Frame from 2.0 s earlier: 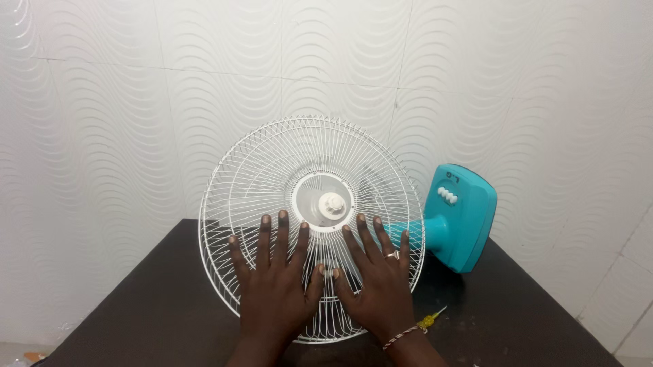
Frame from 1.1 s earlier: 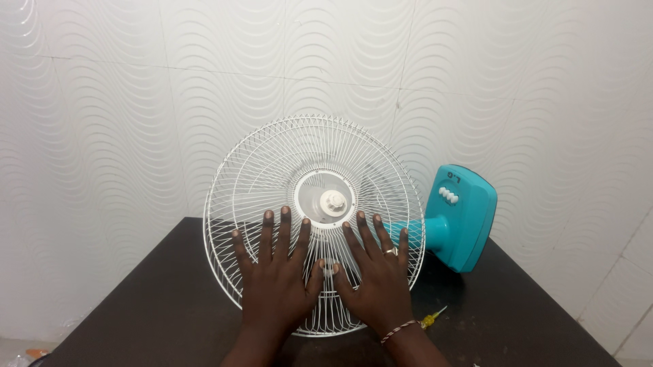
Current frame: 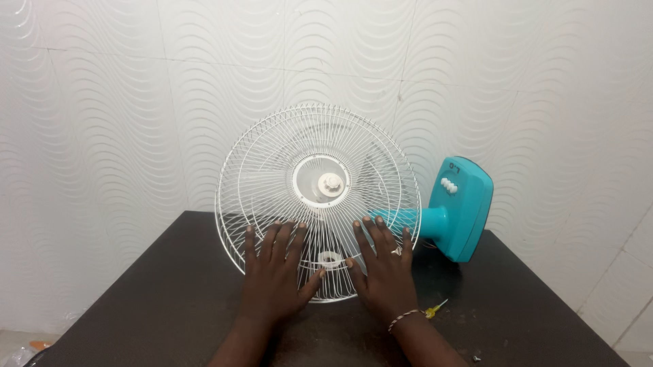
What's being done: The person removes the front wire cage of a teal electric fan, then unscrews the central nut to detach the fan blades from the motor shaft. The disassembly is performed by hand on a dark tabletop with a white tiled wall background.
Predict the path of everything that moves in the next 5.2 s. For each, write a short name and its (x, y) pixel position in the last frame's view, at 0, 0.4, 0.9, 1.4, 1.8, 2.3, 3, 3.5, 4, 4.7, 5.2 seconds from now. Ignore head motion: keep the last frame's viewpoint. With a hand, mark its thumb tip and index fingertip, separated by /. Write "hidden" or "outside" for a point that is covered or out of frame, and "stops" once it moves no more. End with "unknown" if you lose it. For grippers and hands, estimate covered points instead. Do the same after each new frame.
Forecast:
white wire front fan cage: (320, 180) (319, 178) (318, 175) (317, 175) (314, 176) (306, 182) (318, 185) (319, 183) (319, 166) (245, 98) (87, 102)
left hand: (321, 269)/(299, 227) (322, 275)/(299, 229) (326, 281)/(299, 230) (324, 281)/(298, 231) (309, 264)/(268, 225) (289, 256)/(216, 238) (260, 255)/(230, 241) (258, 253)/(233, 232) (242, 219)/(222, 191) (88, 194)/(48, 147) (46, 217)/(45, 182)
right hand: (348, 260)/(357, 224) (345, 258)/(357, 222) (344, 259)/(358, 225) (344, 266)/(358, 230) (347, 270)/(360, 233) (344, 271)/(370, 230) (360, 269)/(397, 230) (361, 266)/(403, 231) (359, 263)/(399, 229) (348, 275)/(385, 229) (342, 283)/(366, 230)

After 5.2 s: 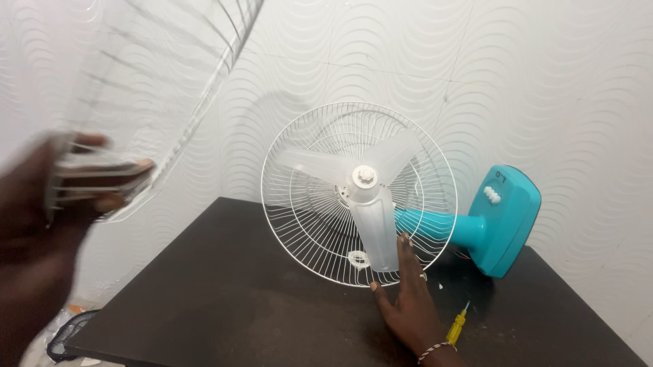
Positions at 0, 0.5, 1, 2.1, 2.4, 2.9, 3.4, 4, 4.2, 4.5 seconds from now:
white wire front fan cage: (153, 82) (176, 182) (170, 221) (215, 223) (225, 225) stops
translucent fan blades: (363, 187) (363, 187) (363, 187) (363, 187) (363, 187) (365, 186) (368, 188) (380, 195) stops
left hand: (110, 190)/(110, 156) (158, 272)/(195, 245) (162, 299)/(193, 268) (226, 282)/(218, 263) (239, 270)/(233, 250) (278, 264)/(267, 229) (284, 268)/(278, 243) (281, 265)/(274, 239) stops
right hand: (373, 285)/(402, 233) (371, 288)/(397, 233) (370, 289)/(394, 234) (366, 293)/(373, 248) (367, 299)/(360, 265) (368, 302)/(356, 284) (378, 298)/(368, 288) (386, 294)/(380, 268) (368, 307)/(363, 279) (371, 302)/(362, 290)

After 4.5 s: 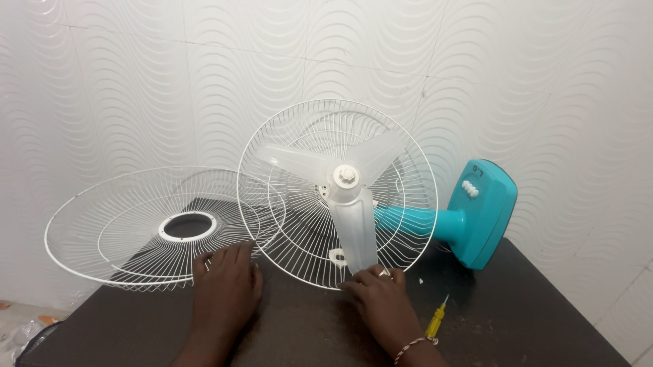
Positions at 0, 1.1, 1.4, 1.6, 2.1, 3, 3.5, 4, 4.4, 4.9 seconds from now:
teal electric fan: (400, 220) (400, 220) (400, 220) (400, 220) (410, 223) (414, 224) (425, 224) stops
translucent fan blades: (345, 187) (345, 187) (345, 187) (345, 187) (345, 187) (345, 187) (345, 187) (345, 187) (345, 187) (358, 196)
left hand: (255, 266)/(251, 244) (249, 274)/(245, 262) (251, 274)/(243, 257) (250, 275)/(241, 260) (252, 290)/(244, 283) (266, 253)/(243, 228) (266, 253)/(241, 229) (274, 252)/(250, 216) (297, 235)/(289, 207) (360, 230)/(349, 187)
right hand: (354, 299)/(344, 288) (365, 300)/(352, 291) (363, 303)/(355, 295) (364, 305)/(358, 298) (369, 315)/(371, 302) (383, 327)/(382, 305) (397, 346)/(397, 327) (446, 347)/(452, 342) (504, 296)/(513, 312) (358, 199)/(368, 173)

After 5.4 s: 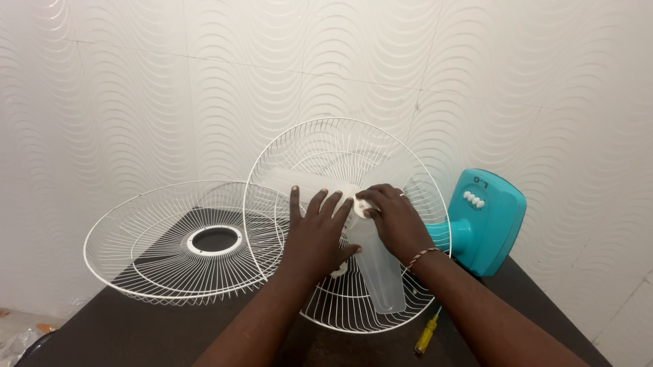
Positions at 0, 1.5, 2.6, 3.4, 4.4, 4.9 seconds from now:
teal electric fan: (428, 236) (428, 236) (438, 241) (439, 243) (447, 234) (447, 234)
translucent fan blades: (360, 216) (369, 221) (382, 227) (385, 229) (388, 228) (369, 219)
white blade nut: (363, 207) (366, 209) (378, 213) (379, 214) (377, 211) (369, 205)
left hand: (359, 253)/(349, 200) (360, 232)/(354, 206) (373, 218)/(378, 201) (376, 218)/(380, 195) (380, 221)/(370, 208) (382, 260)/(350, 193)
right hand: (366, 210)/(359, 198) (361, 236)/(369, 204) (361, 239)/(380, 194) (364, 239)/(380, 194) (369, 240)/(380, 198) (357, 212)/(385, 212)

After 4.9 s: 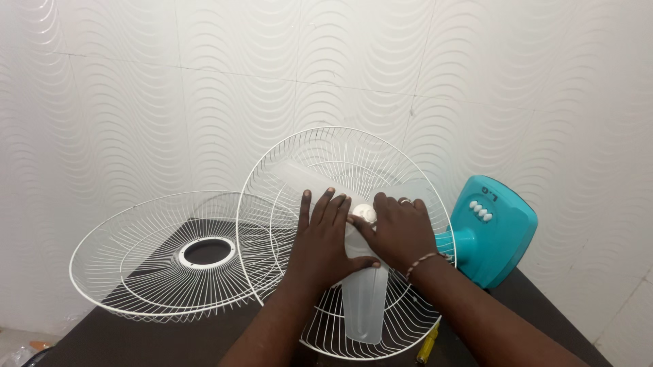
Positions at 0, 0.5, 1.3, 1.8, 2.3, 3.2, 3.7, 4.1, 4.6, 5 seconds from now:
translucent fan blades: (358, 228) (355, 228) (356, 229) (354, 227) (355, 228) (354, 228) (354, 224) (353, 224) (370, 226) (373, 228)
left hand: (379, 269)/(345, 202) (371, 272)/(350, 199) (367, 273)/(352, 199) (364, 270)/(351, 198) (366, 272)/(352, 199) (364, 270)/(349, 198) (365, 270)/(347, 199) (364, 269)/(348, 198) (362, 232)/(370, 203) (361, 238)/(370, 199)
right hand: (352, 221)/(380, 220) (357, 217)/(381, 219) (361, 223)/(380, 216) (357, 209)/(378, 214) (356, 205)/(383, 226) (355, 210)/(380, 219) (362, 208)/(356, 203) (351, 214)/(381, 217) (353, 250)/(370, 193) (351, 252)/(373, 198)

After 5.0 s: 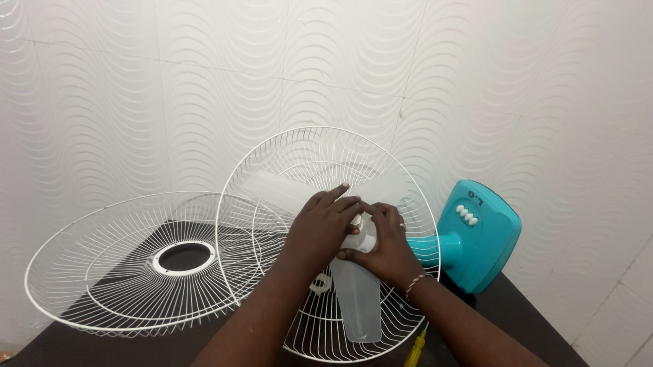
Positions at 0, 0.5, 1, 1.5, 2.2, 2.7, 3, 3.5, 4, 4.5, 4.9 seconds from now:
translucent fan blades: (360, 233) (362, 236) (345, 227) (336, 224) (339, 225) stops
left hand: (348, 244)/(358, 204) (350, 243)/(357, 207) (320, 254)/(327, 206) (324, 257)/(324, 216) (309, 236)/(329, 213) (357, 277)/(337, 213) (353, 272)/(337, 209) (350, 273)/(331, 208) (352, 283)/(329, 207) (334, 240)/(305, 229) (334, 217)/(331, 224)
right hand: (338, 259)/(361, 202) (343, 256)/(359, 206) (341, 242)/(360, 205) (336, 221)/(356, 209) (342, 211)/(371, 234) (346, 212)/(370, 234) (342, 212)/(373, 233) (345, 206)/(369, 231) stops

